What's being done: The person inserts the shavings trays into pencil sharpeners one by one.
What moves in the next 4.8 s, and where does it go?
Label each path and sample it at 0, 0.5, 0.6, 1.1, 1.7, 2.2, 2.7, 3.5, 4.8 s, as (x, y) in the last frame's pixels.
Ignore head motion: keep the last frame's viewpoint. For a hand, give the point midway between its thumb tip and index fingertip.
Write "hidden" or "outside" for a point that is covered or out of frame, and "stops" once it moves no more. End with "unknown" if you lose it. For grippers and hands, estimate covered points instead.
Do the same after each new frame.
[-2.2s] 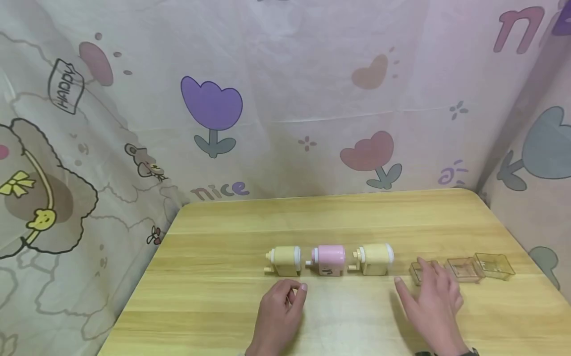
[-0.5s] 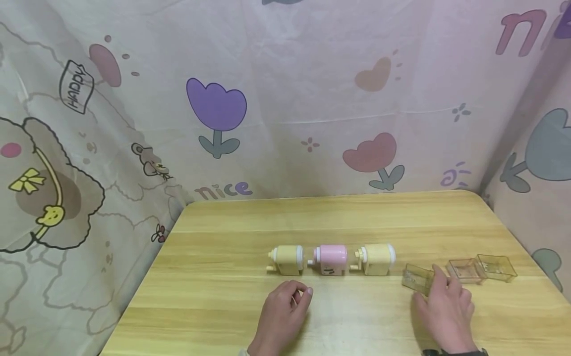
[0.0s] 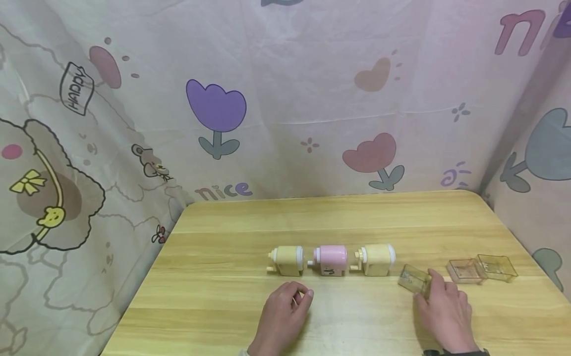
clear yellow shavings tray: (415, 280) (414, 282) (413, 283) (408, 287) (398, 289) (388, 292) (381, 296) (376, 298) (374, 297)
left hand: (306, 298) (306, 299) (306, 299) (306, 300) (305, 299) (305, 298) (301, 292) (287, 280) (271, 276)
right hand: (424, 284) (420, 286) (419, 286) (410, 289) (399, 292) (391, 298) (383, 303) (379, 305) (376, 304)

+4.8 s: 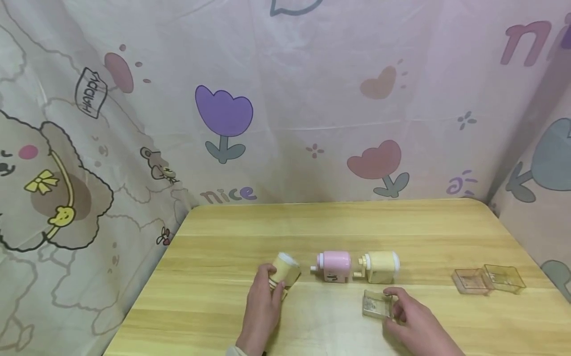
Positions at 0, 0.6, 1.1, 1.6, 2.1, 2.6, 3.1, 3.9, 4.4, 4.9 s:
clear yellow shavings tray: (377, 305) (377, 305) (377, 304) (374, 305) (369, 306) (365, 304) (362, 302) (351, 302) (346, 302) (342, 301)
yellow pencil sharpener: (284, 271) (303, 290) (317, 296) stops
left hand: (274, 280) (293, 293) (307, 299) (310, 299) (313, 297) unknown
right hand: (380, 312) (379, 311) (380, 312) (377, 311) (371, 312) (367, 311) (364, 308) (354, 307) (348, 306) (342, 303)

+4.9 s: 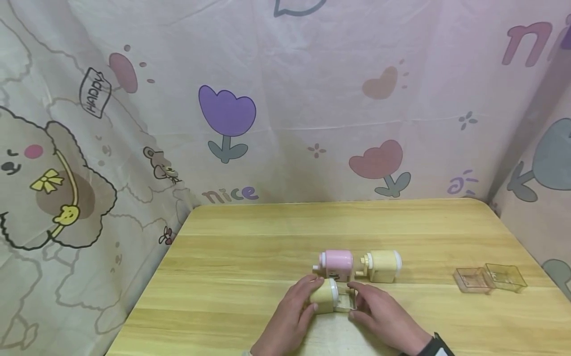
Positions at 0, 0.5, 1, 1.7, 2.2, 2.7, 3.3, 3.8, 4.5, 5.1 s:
right hand: (344, 302) (341, 299) (341, 299) (339, 300) (338, 301) (335, 300) (329, 301) (331, 301) (326, 303) (327, 305)

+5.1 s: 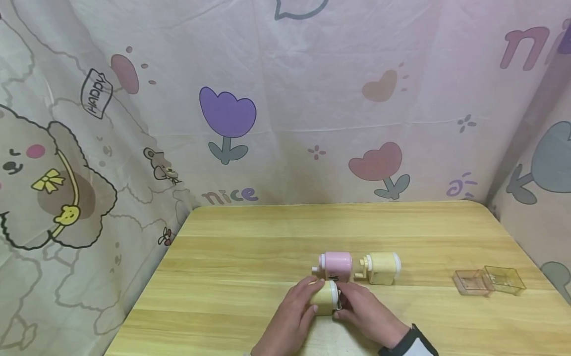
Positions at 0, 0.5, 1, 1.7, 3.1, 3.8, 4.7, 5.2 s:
yellow pencil sharpener: (322, 298) (323, 298) (323, 298) (323, 298) (322, 297) (300, 287) (289, 279) (288, 280)
left hand: (315, 297) (315, 297) (315, 297) (316, 297) (315, 298) (293, 288) (300, 287) (314, 310)
right hand: (326, 307) (326, 307) (324, 306) (323, 305) (322, 305) (352, 318) (470, 276) (468, 281)

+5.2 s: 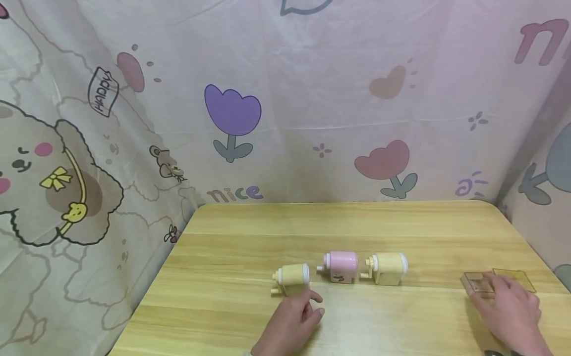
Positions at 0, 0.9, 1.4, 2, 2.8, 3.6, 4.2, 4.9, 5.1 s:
clear pink shavings tray: (479, 284) (475, 283) (474, 283) (473, 283) (468, 283) (462, 284) (459, 290) (450, 310) (441, 314)
right hand: (477, 283) (474, 285) (467, 282) (471, 282) (474, 286) (468, 289) (459, 292) (445, 313) (440, 321)

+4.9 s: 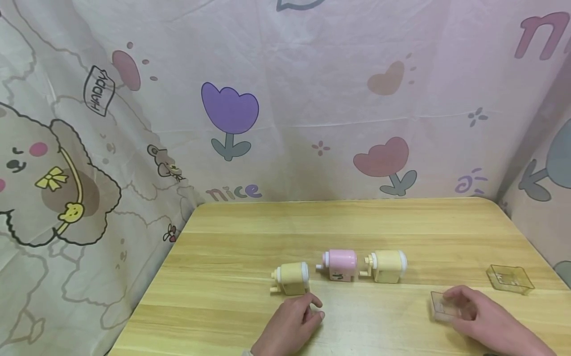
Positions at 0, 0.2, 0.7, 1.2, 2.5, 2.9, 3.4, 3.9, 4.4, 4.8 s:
clear pink shavings tray: (450, 308) (440, 312) (404, 315) (385, 316) (384, 316) (383, 315) (383, 315) (382, 314) (379, 312) (378, 311)
pink pencil sharpener: (340, 265) (340, 265) (340, 265) (340, 265) (342, 267) (343, 287) (341, 295) stops
left hand: (319, 316) (319, 316) (319, 316) (331, 302) (332, 269) (331, 288) (332, 295) (333, 299) stops
right hand: (444, 311) (440, 319) (403, 322) (387, 322) (385, 322) (385, 322) (385, 322) (383, 320) (380, 317) (378, 317)

